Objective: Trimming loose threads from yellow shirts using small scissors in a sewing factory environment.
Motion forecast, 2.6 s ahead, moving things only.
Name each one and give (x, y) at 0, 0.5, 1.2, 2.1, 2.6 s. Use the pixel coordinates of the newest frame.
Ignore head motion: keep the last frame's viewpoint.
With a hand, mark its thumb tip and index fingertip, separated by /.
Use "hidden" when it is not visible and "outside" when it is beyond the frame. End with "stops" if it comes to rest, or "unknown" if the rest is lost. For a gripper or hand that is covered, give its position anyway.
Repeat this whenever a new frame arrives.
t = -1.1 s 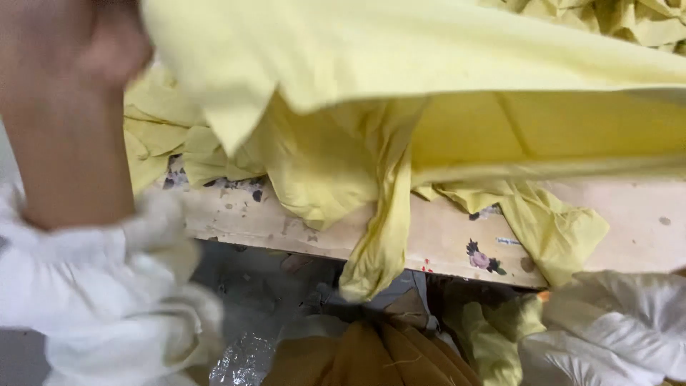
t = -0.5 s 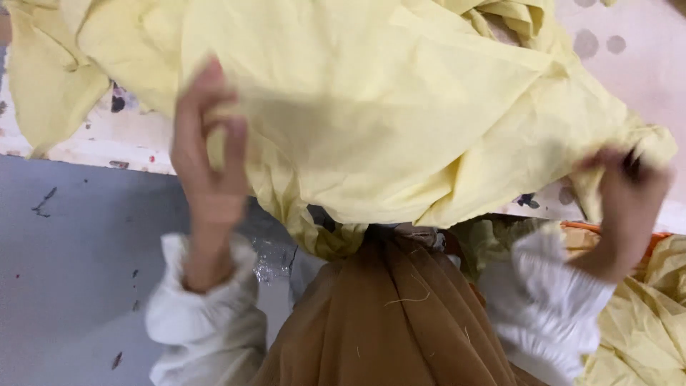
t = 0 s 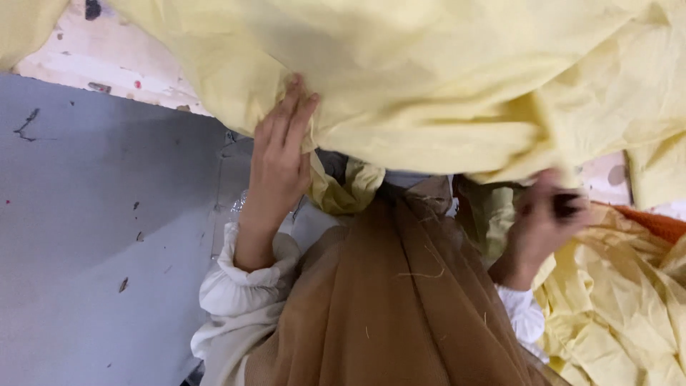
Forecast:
yellow shirt: (407, 91) (445, 134) (384, 92) (440, 120) (444, 95)
small dark scissors: (566, 204) (515, 164) (427, 94) (602, 106) outside
left hand: (295, 145)/(315, 99) (371, 220)/(394, 178) (308, 111)/(312, 85) (323, 173)/(346, 142) outside
right hand: (548, 169)/(555, 200) (661, 157)/(666, 159) (421, 89)/(411, 74) (546, 101)/(562, 91) outside

